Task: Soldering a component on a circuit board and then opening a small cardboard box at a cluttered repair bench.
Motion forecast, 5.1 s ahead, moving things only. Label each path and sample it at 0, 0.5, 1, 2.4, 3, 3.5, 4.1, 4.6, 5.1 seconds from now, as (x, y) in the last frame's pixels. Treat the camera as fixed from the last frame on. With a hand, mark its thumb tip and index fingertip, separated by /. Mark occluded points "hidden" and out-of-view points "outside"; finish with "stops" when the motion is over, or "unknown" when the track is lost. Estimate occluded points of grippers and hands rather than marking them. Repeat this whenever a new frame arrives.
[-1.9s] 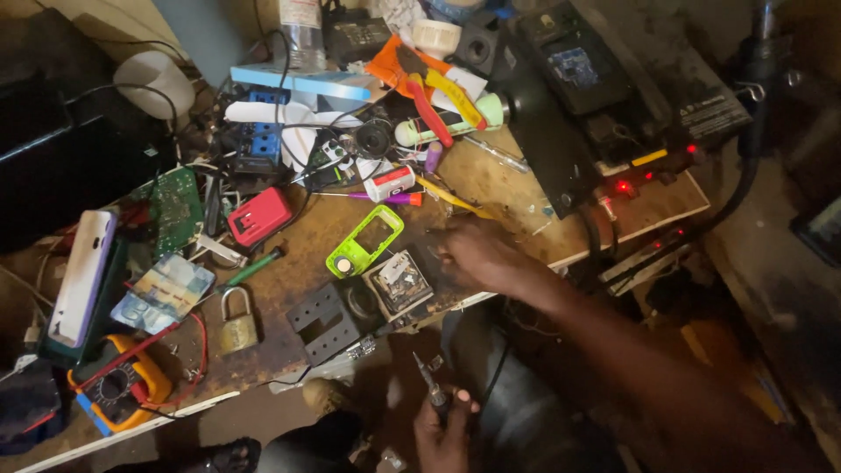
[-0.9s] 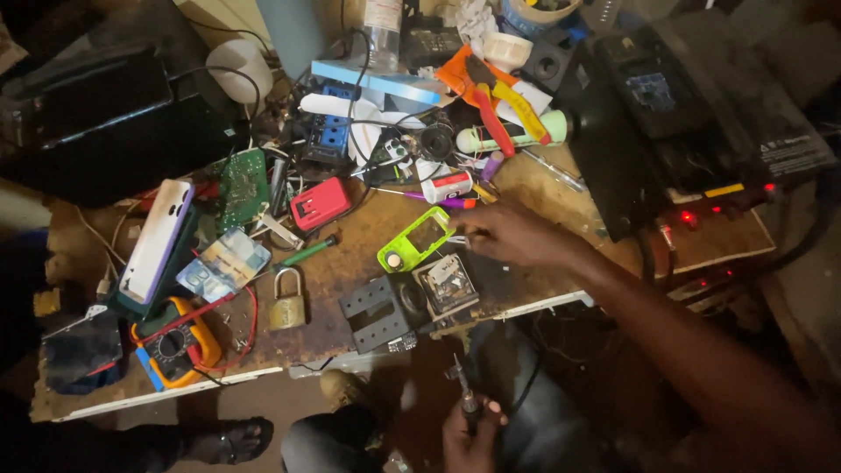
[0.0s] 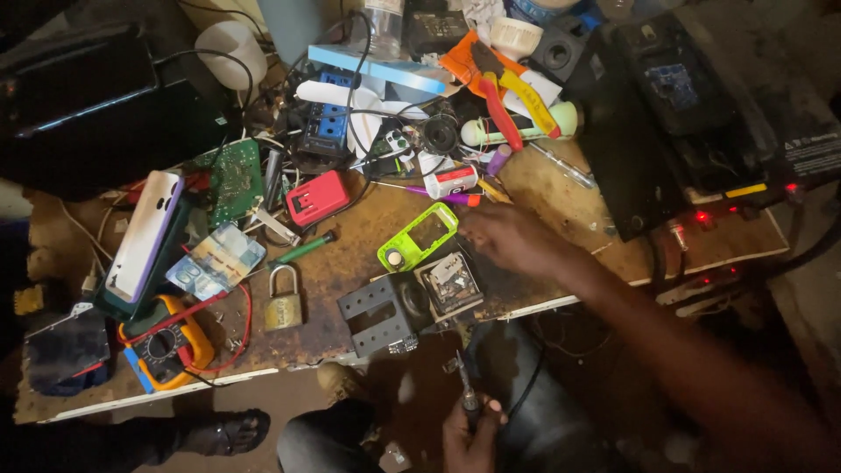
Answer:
black-handled soldering iron: (470, 399) (548, 397) (705, 368) (753, 389) (756, 391) (755, 392) (751, 388) (751, 388) (738, 389)
left hand: (495, 400)/(496, 409) (557, 418)/(555, 394) (703, 382)/(697, 373) (751, 416)/(738, 395) (744, 409)/(728, 390) (741, 413)/(727, 394) (757, 398)/(730, 403) (748, 406)/(731, 380) (721, 401)/(711, 381)
right hand: (485, 239)/(469, 238) (683, 324)/(665, 321) outside outside (803, 389)/(810, 384) (824, 383)/(823, 378) (825, 385)/(825, 379) (817, 381)/(822, 377) (830, 382)/(829, 377)

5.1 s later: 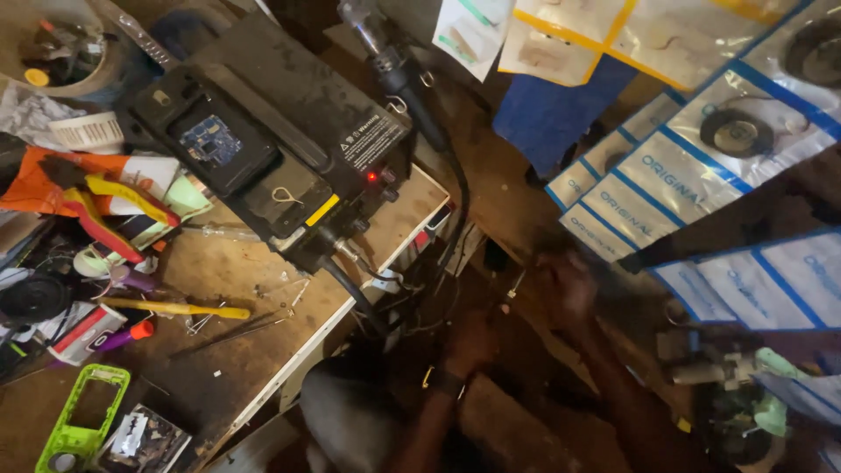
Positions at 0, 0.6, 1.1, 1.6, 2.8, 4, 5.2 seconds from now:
left hand: (497, 323)/(491, 306) (506, 331)/(495, 319) (504, 322)/(501, 316) (507, 329)/(496, 315) (509, 321)/(498, 315) (506, 330)/(502, 319) (509, 324)/(492, 321)

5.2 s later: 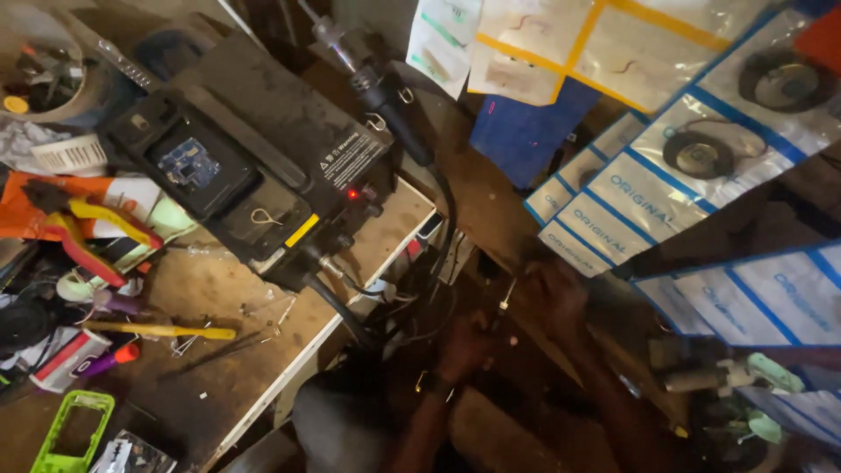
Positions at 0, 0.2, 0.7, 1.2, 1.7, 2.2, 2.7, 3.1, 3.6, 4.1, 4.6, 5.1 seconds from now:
black-handled soldering iron: (499, 317) (500, 319) (503, 316) (490, 316) (331, 402) (292, 440) (342, 357) (344, 364) (344, 362) (348, 359) (359, 355) outside
left hand: (502, 336)/(485, 333) (504, 340)/(492, 331) (502, 330)/(501, 342) (485, 326)/(481, 321) (347, 408)/(360, 387) (286, 462)/(316, 428) (198, 390)/(122, 395) (207, 403)/(155, 391) (155, 424)/(165, 422) (178, 384)/(159, 368) (179, 427)/(160, 421) outside
right hand: (527, 274)/(531, 270) (531, 275)/(532, 272) (531, 277)/(531, 271) (552, 267)/(548, 271) (533, 302)/(540, 299) outside/(353, 431) (398, 394)/(383, 352) (398, 398)/(386, 358) (400, 399)/(388, 359) (406, 401)/(398, 357) (413, 399)/(404, 358) outside

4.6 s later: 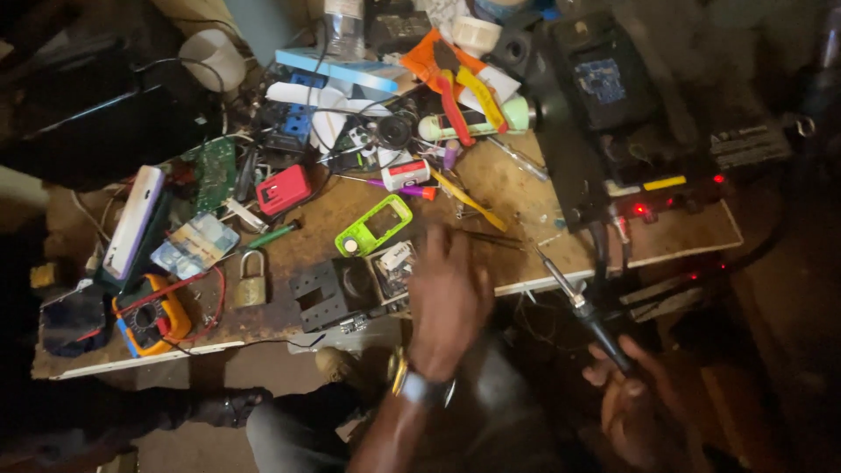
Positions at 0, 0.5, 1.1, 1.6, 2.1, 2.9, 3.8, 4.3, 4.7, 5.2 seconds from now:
black-handled soldering iron: (589, 317) (482, 415) (440, 353) (505, 371) (484, 354) (484, 356) (477, 360) (469, 361) stops
short piece of solder wire: hidden hidden (350, 369) (316, 356) (180, 332) hidden hidden hidden hidden hidden
left hand: (479, 268)/(469, 255) (400, 440)/(389, 445) (350, 392)/(340, 401) (310, 365)/(313, 369) (173, 347)/(172, 348) (127, 240)/(138, 242) (139, 236)/(148, 227) (138, 234)/(146, 234) (138, 232)/(153, 228) (141, 242)/(140, 246)
right hand: (628, 386)/(627, 348) (511, 424)/(502, 434) (454, 368)/(453, 347) (537, 384)/(525, 365) (504, 358)/(498, 345) (509, 371)/(500, 349) (500, 373)/(494, 354) (493, 372)/(483, 351) stops

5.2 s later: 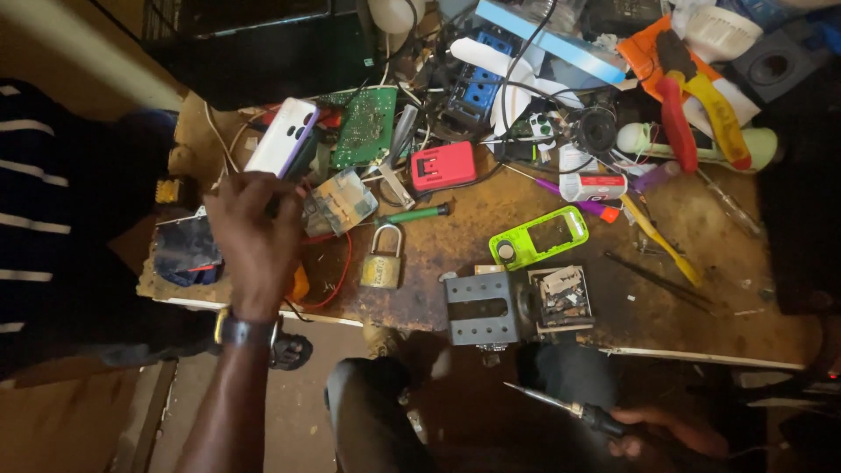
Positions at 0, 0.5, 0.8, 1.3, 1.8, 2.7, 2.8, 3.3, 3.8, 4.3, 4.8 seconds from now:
black-handled soldering iron: (598, 419) (619, 400) (607, 389) (602, 407) (598, 398) (597, 397) (596, 397) (596, 397) (593, 397) (596, 400) (599, 402)
short piece of solder wire: hidden (499, 390) (500, 372) (496, 375) (496, 370) (496, 369) (495, 367) stops
left hand: (295, 194)/(293, 197) (498, 408)/(482, 424) (501, 395)/(488, 415) (492, 396)/(485, 412) (491, 390)/(487, 403) (497, 391)/(488, 391) (497, 388)/(488, 389) (495, 381)/(487, 386) stops
right hand: (628, 439)/(617, 415) (646, 417)/(649, 397) (631, 413)/(628, 389) (628, 436)/(615, 399) (615, 422)/(610, 394) (610, 420)/(610, 394) (610, 419)/(610, 394) (608, 419)/(608, 394) (605, 421)/(604, 395) (612, 423)/(612, 397) (614, 421)/(613, 399)

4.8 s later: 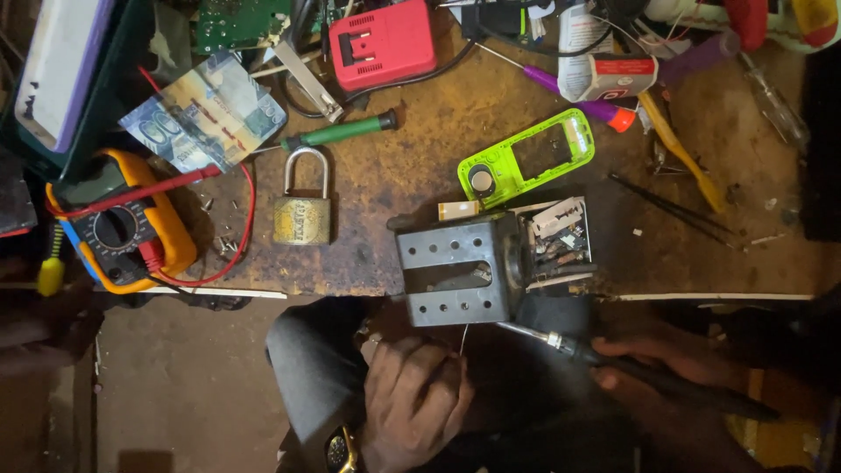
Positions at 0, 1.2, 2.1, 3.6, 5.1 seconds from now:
black-handled soldering iron: (586, 352) (582, 353) (585, 353) (586, 355) (761, 351)
short piece of solder wire: (463, 340) (462, 342) (462, 344) (465, 345) (462, 378)
left hand: (464, 362)/(455, 367) (463, 361)/(453, 370) (462, 364)/(453, 370) (463, 366)/(455, 372) (456, 399)/(442, 397)
right hand: (602, 373)/(602, 348) (602, 376)/(599, 351) (603, 375)/(599, 351) (607, 378)/(603, 352) (797, 369)/(773, 352)

